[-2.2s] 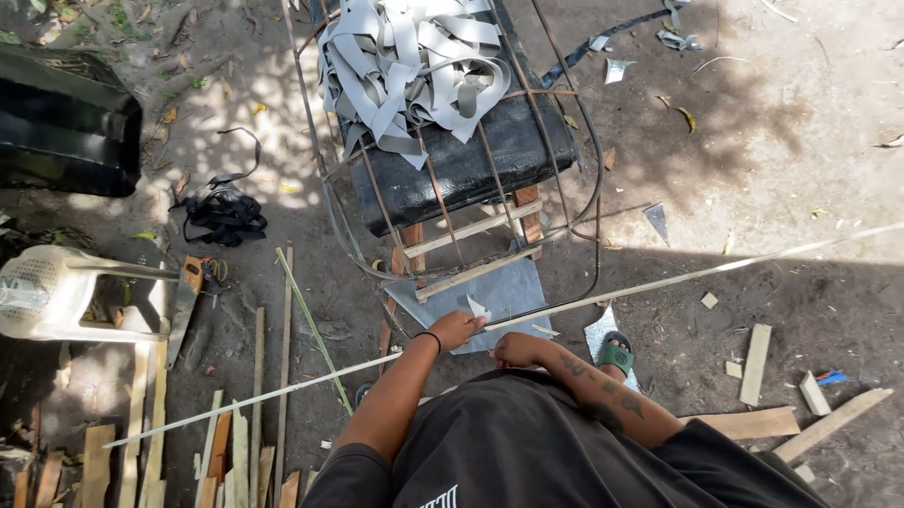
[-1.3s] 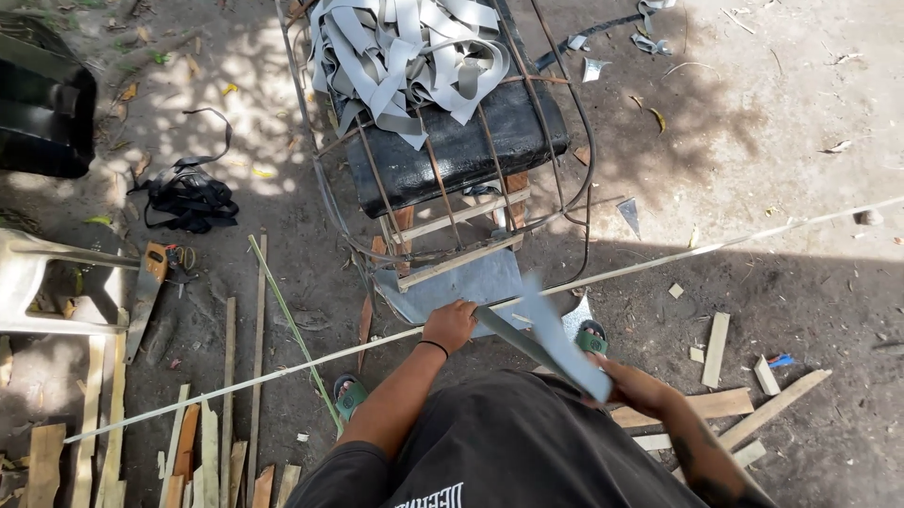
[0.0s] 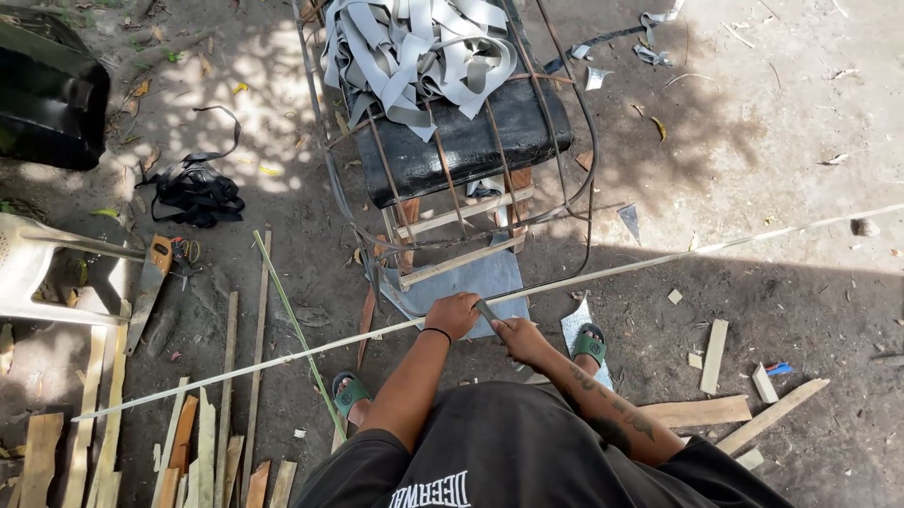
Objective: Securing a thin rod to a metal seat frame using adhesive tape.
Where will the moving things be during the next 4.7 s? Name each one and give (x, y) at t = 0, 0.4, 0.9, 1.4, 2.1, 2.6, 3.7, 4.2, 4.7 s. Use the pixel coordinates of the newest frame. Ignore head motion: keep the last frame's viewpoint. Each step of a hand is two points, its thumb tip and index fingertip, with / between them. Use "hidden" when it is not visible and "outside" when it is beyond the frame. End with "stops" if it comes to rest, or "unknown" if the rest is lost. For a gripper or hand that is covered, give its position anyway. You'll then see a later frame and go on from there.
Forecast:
long thin bamboo rod: (508, 296) (507, 294) (505, 300) (526, 287) (525, 288) (526, 287) (513, 294) stops
gray tape strip: (487, 313) (482, 316) (476, 296) (487, 292) (485, 294) (485, 292) (489, 306) stops
left hand: (478, 307)/(480, 295) (476, 313)/(475, 312) (487, 290)/(477, 317) (486, 284)/(473, 304) (484, 295)/(472, 309) (479, 300)/(476, 302) (479, 301)/(484, 286) (483, 303)/(476, 302) (496, 295)/(473, 316)
right hand: (494, 320)/(499, 342) (487, 331)/(488, 352) (475, 298)/(472, 285) (499, 295)/(494, 296) (489, 288)/(487, 290) (488, 289)/(486, 292) (483, 291)/(482, 310) (495, 315)/(494, 333) (486, 305)/(493, 314)

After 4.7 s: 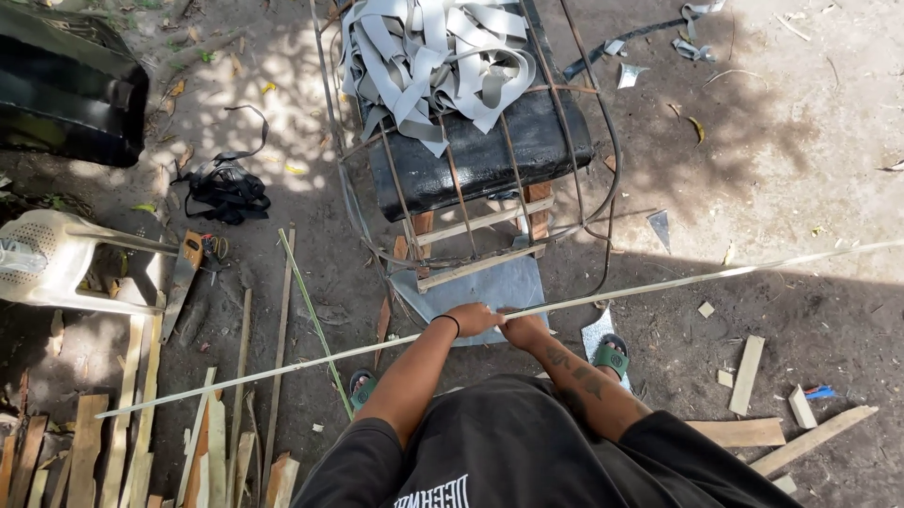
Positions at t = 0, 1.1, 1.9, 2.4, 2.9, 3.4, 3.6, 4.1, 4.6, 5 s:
gray tape strip: (501, 322) (500, 307) (503, 314) (502, 315) (501, 322) (496, 318) (493, 316) (501, 308) (532, 332) (525, 330)
left hand: (508, 311)/(483, 331) (497, 315)/(487, 321) (496, 316)/(494, 310) (494, 315)/(489, 318) (497, 318)/(485, 325) (506, 301)/(495, 329) (506, 304)/(498, 328) (502, 309)/(491, 324) (499, 314)/(497, 306) (499, 313)/(494, 309)
right hand: (497, 319)/(505, 327) (508, 299)/(502, 301) (532, 312)/(534, 311) (501, 317)/(505, 338) (505, 331)/(514, 352) (499, 308)/(500, 319) (503, 319)/(503, 329) (500, 302)/(505, 302) (561, 335)/(549, 358) (548, 330)/(554, 326)

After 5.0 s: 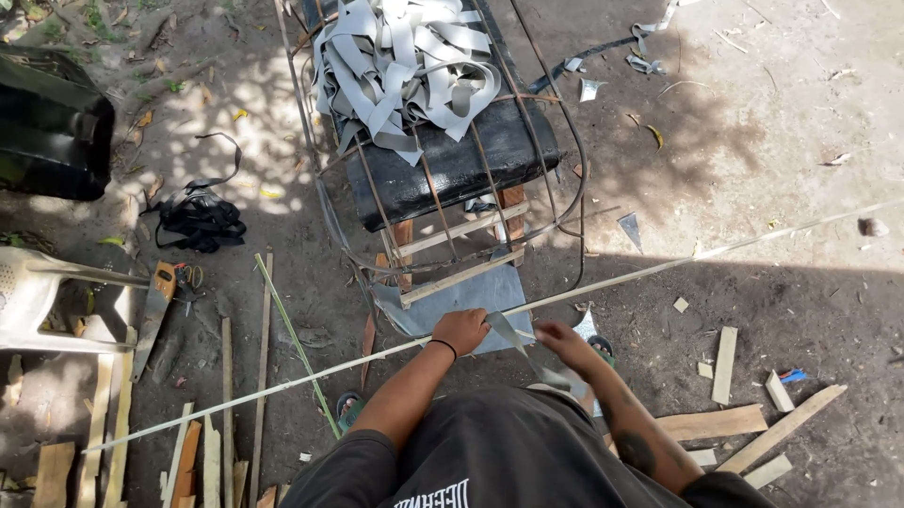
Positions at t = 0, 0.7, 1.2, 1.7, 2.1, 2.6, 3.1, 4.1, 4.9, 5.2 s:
gray tape strip: (514, 336) (487, 327) (483, 318) (486, 306) (487, 302) (520, 357) (492, 318) (487, 318) (484, 295) (489, 293)
left hand: (488, 320)/(482, 318) (485, 322)/(473, 327) (493, 304)/(482, 326) (491, 301)/(480, 322) (487, 304)/(475, 320) (488, 314)/(493, 302) (493, 314)/(492, 315) (489, 325)/(478, 324) (494, 293)/(477, 315) (497, 305)/(480, 319)
right hand: (537, 334)/(542, 331) (489, 327)/(502, 345) (484, 314)/(482, 318) (486, 325)/(488, 338) (493, 291)/(487, 301) (617, 394)/(633, 420) (488, 297)/(501, 328) (486, 327)/(498, 344) (491, 305)/(482, 330) (496, 288)/(483, 315)

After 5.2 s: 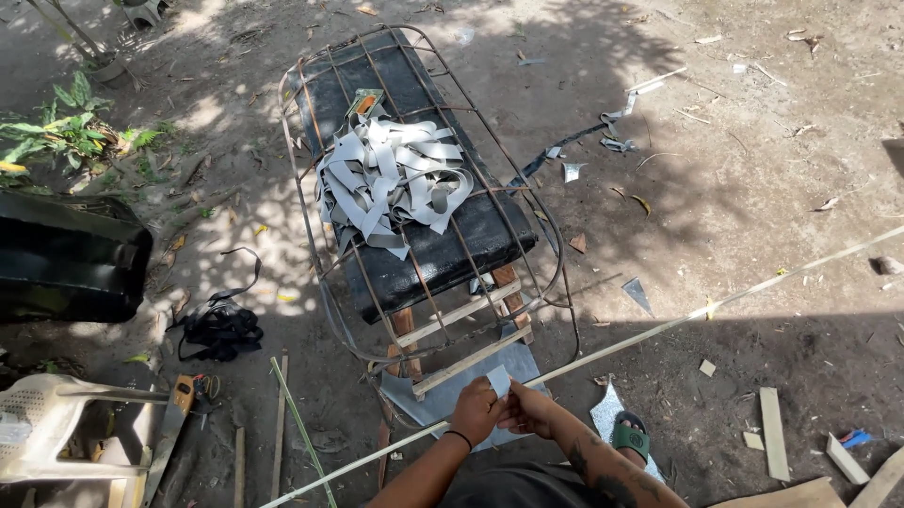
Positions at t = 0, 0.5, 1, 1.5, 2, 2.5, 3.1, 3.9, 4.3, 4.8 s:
gray tape strip: (500, 382) (508, 424) (494, 442) (507, 400) stops
left hand: (509, 394)/(494, 411) (518, 481)/(505, 488) (494, 496)/(494, 498) (498, 416)/(496, 402) (497, 410)/(490, 405) (502, 437)/(485, 440) (492, 406)/(482, 421) (497, 403)/(497, 394) (495, 387)/(495, 397) (487, 393)/(483, 406)
right hand: (507, 376)/(497, 407) (501, 408)/(505, 420) (501, 407)/(509, 423) (505, 404)/(514, 419) stops

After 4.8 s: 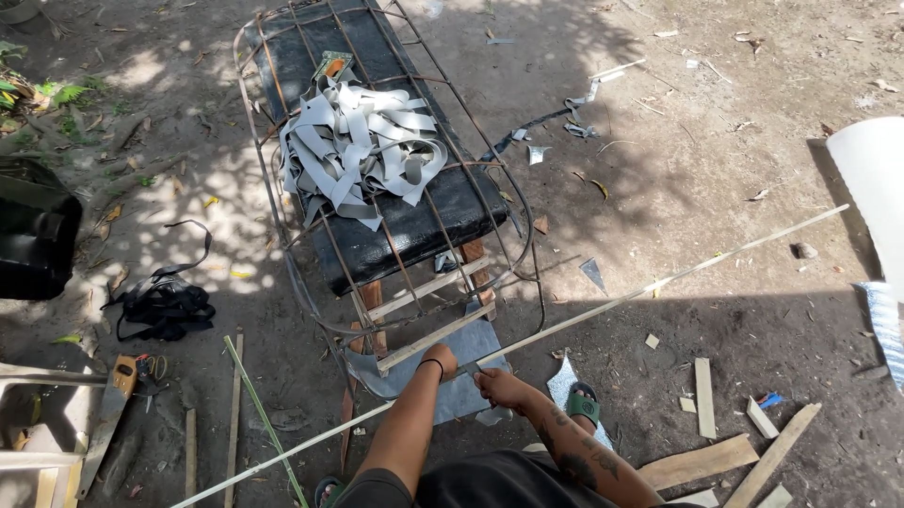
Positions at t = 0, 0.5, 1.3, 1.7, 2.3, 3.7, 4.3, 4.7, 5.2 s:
long thin bamboo rod: (494, 354) (493, 356) (489, 357) (494, 360) (494, 360) (500, 360) (515, 354) (504, 358) (501, 356)
gray tape strip: (472, 370) (474, 369) (472, 371) (480, 381) (463, 368) (481, 398) (469, 361) (487, 379) (485, 374)
left hand: (453, 360)/(449, 372) (460, 345)/(462, 355) (423, 348)/(413, 333) (475, 353)/(468, 385) (477, 352)/(473, 381) (480, 357)/(463, 387) (492, 371)/(478, 378) (477, 363)/(477, 375) (485, 354)/(477, 381)
right hand: (475, 372)/(478, 387) (476, 370)/(480, 385) (476, 372)/(479, 387) (480, 377)/(479, 398) (462, 370)/(460, 364) (486, 375)/(492, 384) (484, 352)/(467, 388) (476, 363)/(488, 383) (479, 362)/(483, 368)

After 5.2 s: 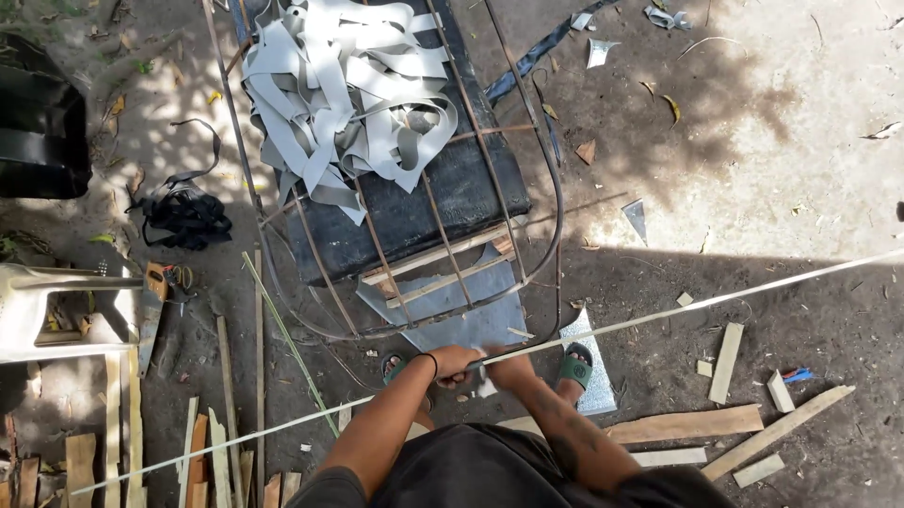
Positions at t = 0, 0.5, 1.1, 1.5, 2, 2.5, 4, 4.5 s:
long thin bamboo rod: (500, 357) (508, 356) (504, 357) (513, 354) (500, 353) (509, 355) (521, 353) (512, 351)
gray tape strip: (480, 373) (477, 358) (489, 382) (477, 347) (477, 375) (496, 380) (506, 377) (496, 387)
left hand: (482, 353)/(470, 381) (496, 383)/(475, 391) (487, 350)/(468, 374) (491, 348)/(481, 366) (494, 418)/(480, 413) (489, 348)/(477, 373) (504, 408)/(503, 409) (491, 391)/(488, 380)
right hand: (476, 357)/(481, 361) (486, 347)/(467, 379) (490, 390)/(501, 407) (479, 354)/(479, 355) (472, 361)/(481, 380) (498, 393)/(508, 405) (484, 363)/(480, 378) (493, 371)/(486, 375)

